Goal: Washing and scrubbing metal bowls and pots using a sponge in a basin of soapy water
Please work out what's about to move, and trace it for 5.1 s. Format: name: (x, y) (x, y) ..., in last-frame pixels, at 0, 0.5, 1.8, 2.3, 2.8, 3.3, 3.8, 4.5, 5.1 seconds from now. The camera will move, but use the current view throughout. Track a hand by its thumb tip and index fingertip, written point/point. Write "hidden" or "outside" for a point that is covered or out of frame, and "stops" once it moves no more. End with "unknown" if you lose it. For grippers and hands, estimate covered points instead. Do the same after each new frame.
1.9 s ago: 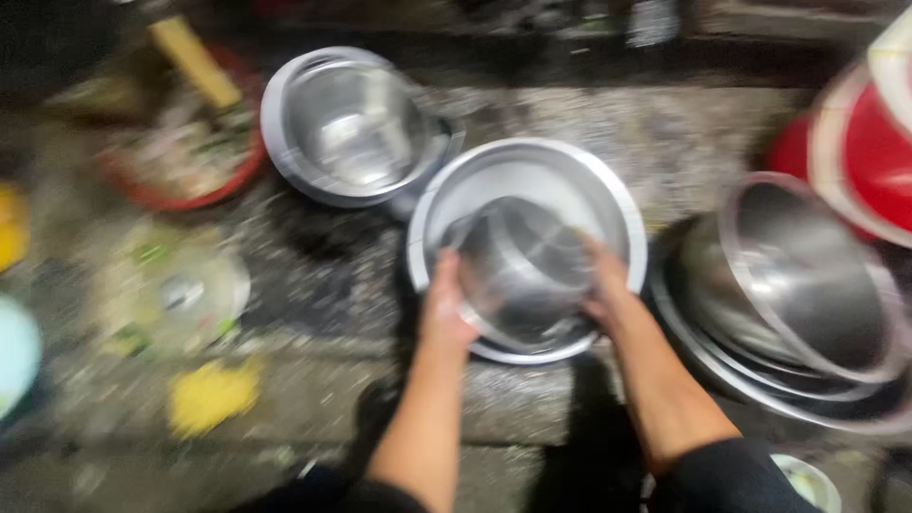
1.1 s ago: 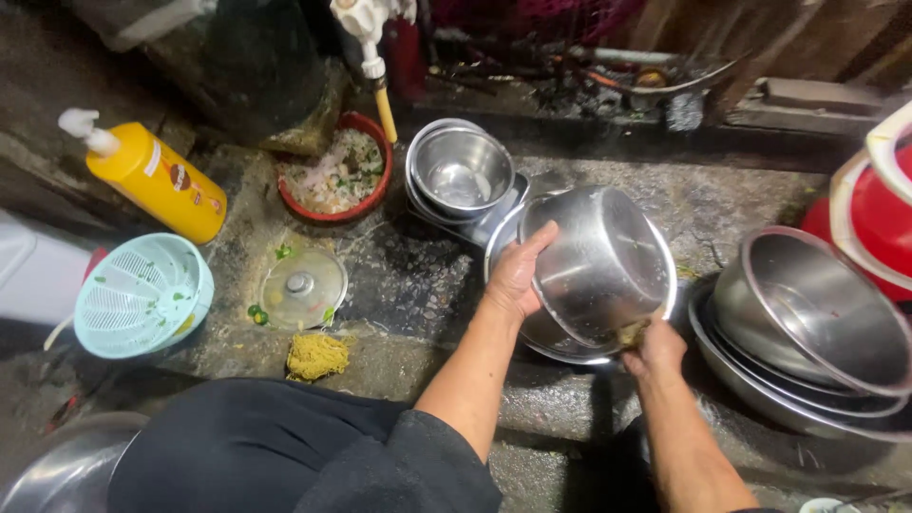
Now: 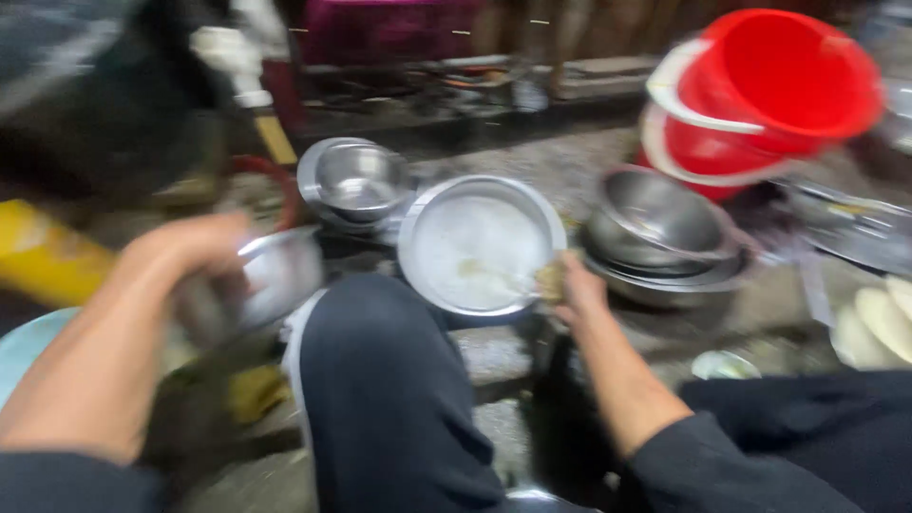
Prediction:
wide steel bowl: (256, 282) (261, 311) (269, 300) (276, 308) stops
deep steel pot: (657, 222) (655, 216) (685, 174) (592, 170) (477, 240) (476, 253) (487, 264) (490, 254) (491, 251)
worn yellowish scrubbing sponge: (551, 281) (617, 244) (757, 178) (665, 183) (532, 241) (476, 279) (454, 288) (446, 264) (448, 266)
left hand: (255, 286)/(252, 290) (282, 321)/(284, 321) (342, 335)/(329, 312) (423, 265)/(416, 257) (445, 211)/(433, 211) (435, 223)/(427, 205) (429, 246)/(427, 213) (437, 220)/(449, 193) (444, 207)/(456, 197)
right hand: (556, 252)/(554, 261) (605, 245)/(605, 257) (729, 165)/(738, 176) (658, 159)/(659, 173) (509, 236)/(517, 238) (465, 288)/(476, 285) (454, 296)/(463, 299) (435, 257)/(433, 273) (442, 257)/(442, 280)

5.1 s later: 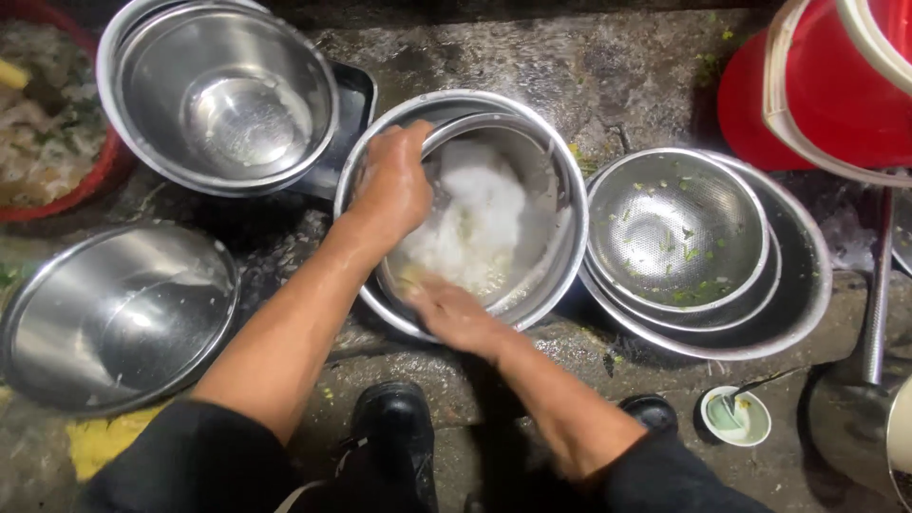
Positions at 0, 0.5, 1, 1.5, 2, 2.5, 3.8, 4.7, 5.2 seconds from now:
worn yellowish scrubbing sponge: (410, 281) (428, 289) (439, 292) hidden hidden hidden (426, 299) (435, 314) (441, 323)
left hand: (411, 172)/(434, 153) (392, 266)/(379, 207) (460, 184)/(477, 162) (462, 200)/(476, 128) (440, 241)/(464, 179) (469, 219)/(488, 135) (459, 157)/(487, 127) (431, 264)/(409, 194) (424, 249)/(406, 175)
right hand: (401, 279)/(399, 290) (411, 289)/(420, 304) (431, 298)/(444, 303) (442, 283)/(459, 290) (428, 287)/(435, 290) (459, 292)/(473, 291) (415, 325)/(415, 295) (428, 317)/(427, 312) (431, 327)/(427, 316)

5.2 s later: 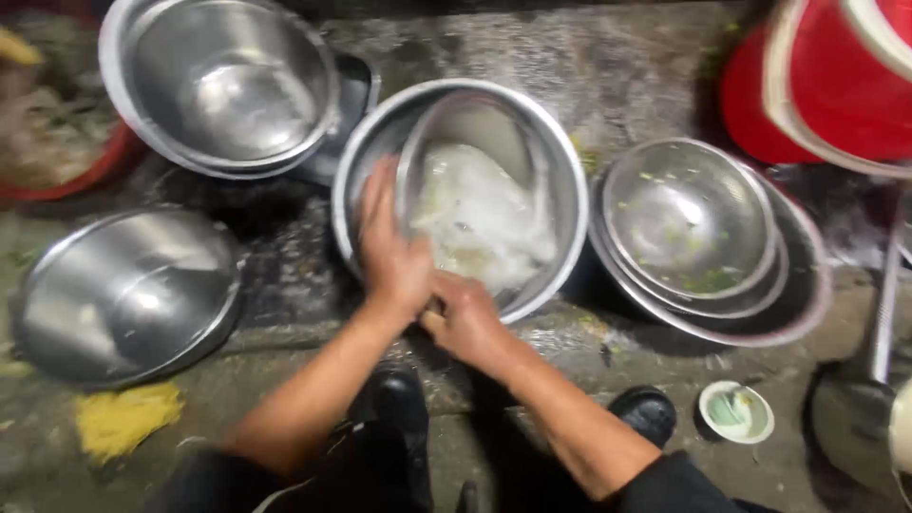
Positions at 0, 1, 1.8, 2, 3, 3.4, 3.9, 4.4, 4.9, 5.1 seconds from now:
deep steel pot: (467, 197) (462, 220) (472, 226) (468, 226) (470, 229) (457, 223) (450, 202) (451, 203) (443, 194) (446, 205)
worn yellowish scrubbing sponge: (432, 311) (528, 219) (417, 246) (477, 183) (422, 169) (391, 139) (467, 105) (547, 155) (519, 209) (484, 178)
left hand: (415, 237)/(396, 163) (389, 232)/(391, 185) (398, 246)/(393, 195) (395, 249)/(389, 190) (400, 246)/(392, 201) (389, 230)/(394, 194) (378, 186)/(375, 179) (366, 188)/(357, 196) (357, 193)/(353, 200) (374, 203)/(370, 205)
right hand: (422, 314)/(419, 303) (509, 247)/(517, 253) (425, 264)/(418, 262) (473, 219)/(471, 218) (428, 155)/(429, 147) (383, 159)/(372, 132) (461, 127)/(463, 100) (522, 164)/(546, 149) (507, 220)/(516, 207) (503, 187)/(494, 165)

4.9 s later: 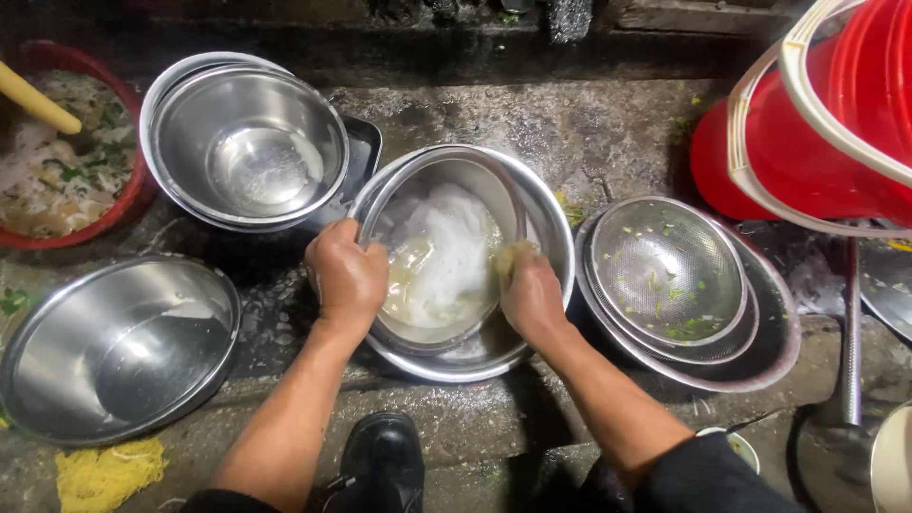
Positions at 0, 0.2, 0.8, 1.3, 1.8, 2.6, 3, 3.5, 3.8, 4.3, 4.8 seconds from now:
deep steel pot: (442, 248) (445, 258) (458, 257) (457, 257) (465, 261) (468, 260) (467, 260) (469, 269) (471, 273) (462, 278) (461, 249)
worn yellowish scrubbing sponge: (512, 261) (480, 234) (503, 260) (422, 328) (490, 316) (413, 242) (459, 268) (447, 264) (485, 228) (414, 321) (513, 297)
left hand: (362, 247)/(358, 255) (377, 256)/(373, 258) (385, 245)/(389, 252) (376, 241)/(384, 248) (377, 254)/(377, 251) (379, 264)/(374, 241) (375, 264)/(380, 248) (379, 266)/(378, 251) (384, 263)/(375, 247) (373, 267)/(380, 248) (433, 233)/(433, 240)
right hand: (500, 272)/(509, 259) (497, 242)/(489, 222) (508, 278)/(512, 278) (419, 333)/(428, 341) (481, 339)/(491, 339) (427, 251)/(431, 248) (461, 286)/(466, 289) (448, 276)/(454, 274) (476, 245)/(483, 232) (410, 339)/(416, 341) (515, 286)/(511, 288)

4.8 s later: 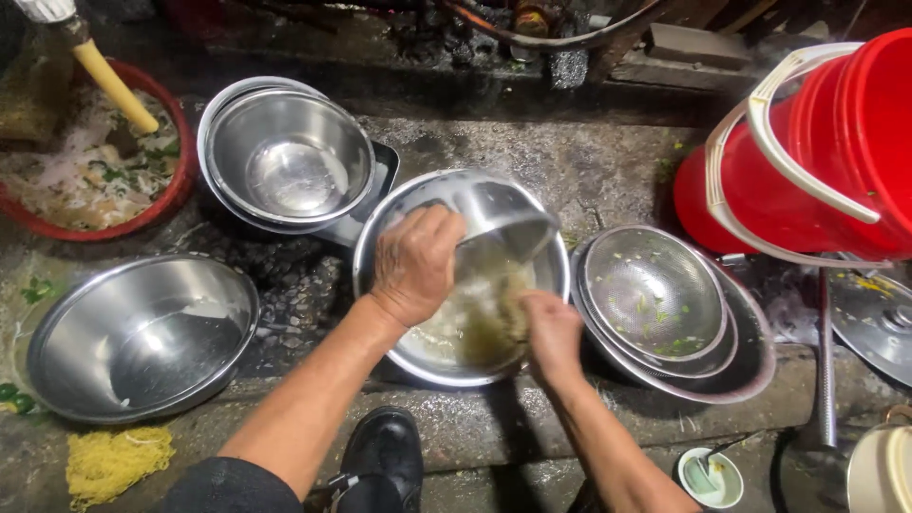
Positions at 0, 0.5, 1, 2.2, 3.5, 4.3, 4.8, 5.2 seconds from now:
deep steel pot: (470, 256) (464, 287) (458, 282) (447, 280) (463, 280) (473, 287) (478, 287) (470, 281)
worn yellowish scrubbing sponge: (514, 306) (490, 232) (492, 208) (432, 233) (476, 216) (485, 205) (523, 209) (546, 224)
left hand: (448, 237)/(449, 243) (494, 258)/(482, 272) (452, 285)/(429, 275) (403, 265)/(411, 262) (392, 250)/(394, 250) (458, 224)/(438, 240) (467, 236)/(446, 233) (394, 237)/(384, 270)
right hand: (517, 296)/(512, 298) (490, 252)/(483, 242) (495, 218)/(490, 205) (450, 253)/(446, 216) (476, 240)/(465, 216) (488, 206)/(480, 196) (529, 214)/(522, 206) (545, 239)/(540, 240)

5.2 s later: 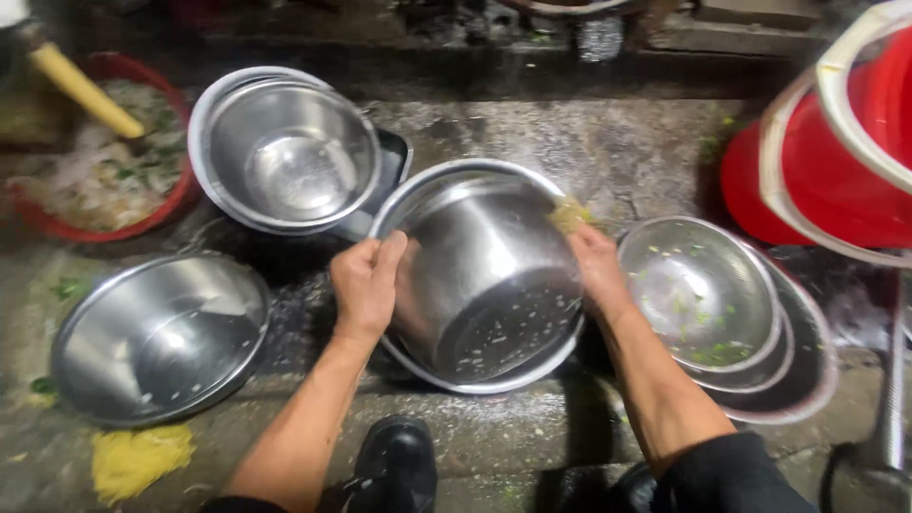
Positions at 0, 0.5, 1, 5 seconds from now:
deep steel pot: (484, 282) (490, 286) (521, 229) hidden
worn yellowish scrubbing sponge: (570, 217) (499, 209) hidden hidden
left hand: (399, 238)/(391, 274) (484, 235)/(455, 261) (382, 192)/(391, 203) unknown
right hand: (569, 234)/(563, 235) (508, 214)/(503, 197) (568, 227)/(588, 228) outside

